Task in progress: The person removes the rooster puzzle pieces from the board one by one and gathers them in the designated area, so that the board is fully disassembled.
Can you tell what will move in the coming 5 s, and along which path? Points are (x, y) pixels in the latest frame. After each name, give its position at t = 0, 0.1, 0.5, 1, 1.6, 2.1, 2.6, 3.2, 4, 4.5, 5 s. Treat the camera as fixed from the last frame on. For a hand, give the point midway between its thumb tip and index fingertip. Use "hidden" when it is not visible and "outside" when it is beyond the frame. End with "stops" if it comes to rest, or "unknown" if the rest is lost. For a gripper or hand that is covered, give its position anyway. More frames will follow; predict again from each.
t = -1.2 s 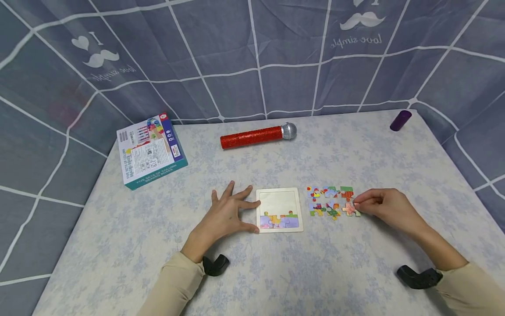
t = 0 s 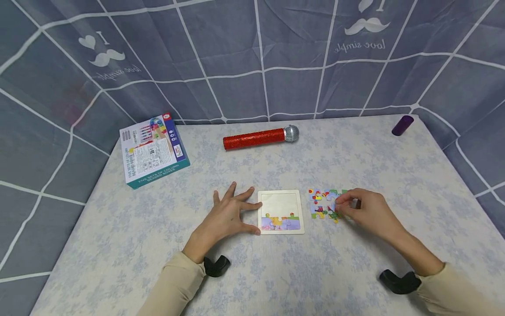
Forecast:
purple and pink corner puzzle piece: (266, 224) (266, 224) (266, 224) (266, 224) (266, 224) (267, 223) (270, 225) (311, 233) (319, 231) (319, 231) hidden
right hand: (334, 206) (322, 208) (277, 218) (271, 224) (270, 223) (271, 223) (272, 223) (313, 230) (322, 228) (323, 227) (303, 222)

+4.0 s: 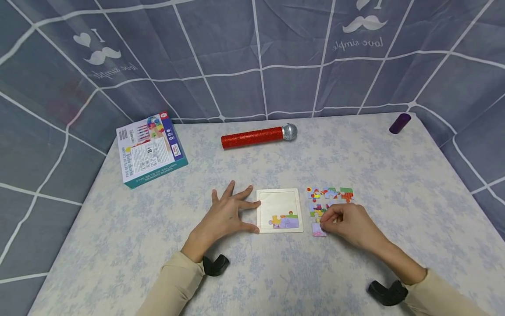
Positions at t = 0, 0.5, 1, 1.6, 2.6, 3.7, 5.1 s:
yellow and purple puzzle piece: (278, 222) (278, 222) (278, 222) (278, 222) (278, 223) (338, 228) (337, 230)
right hand: (321, 226) (321, 225) (302, 221) (283, 222) (282, 221) (343, 226) (341, 227)

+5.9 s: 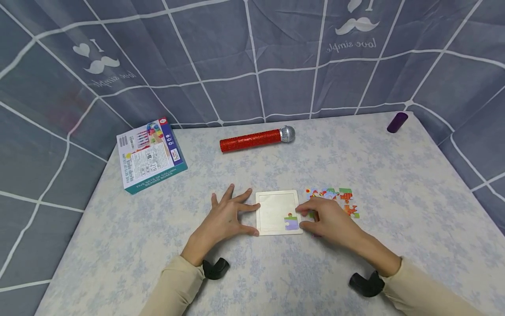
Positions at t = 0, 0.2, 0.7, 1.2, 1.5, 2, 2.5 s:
purple and green corner puzzle piece: (291, 223) (291, 223) (291, 223) (291, 223) (298, 223) (342, 226) hidden
right hand: (298, 220) (291, 219) (290, 221) (290, 218) (298, 217) (339, 217) unknown

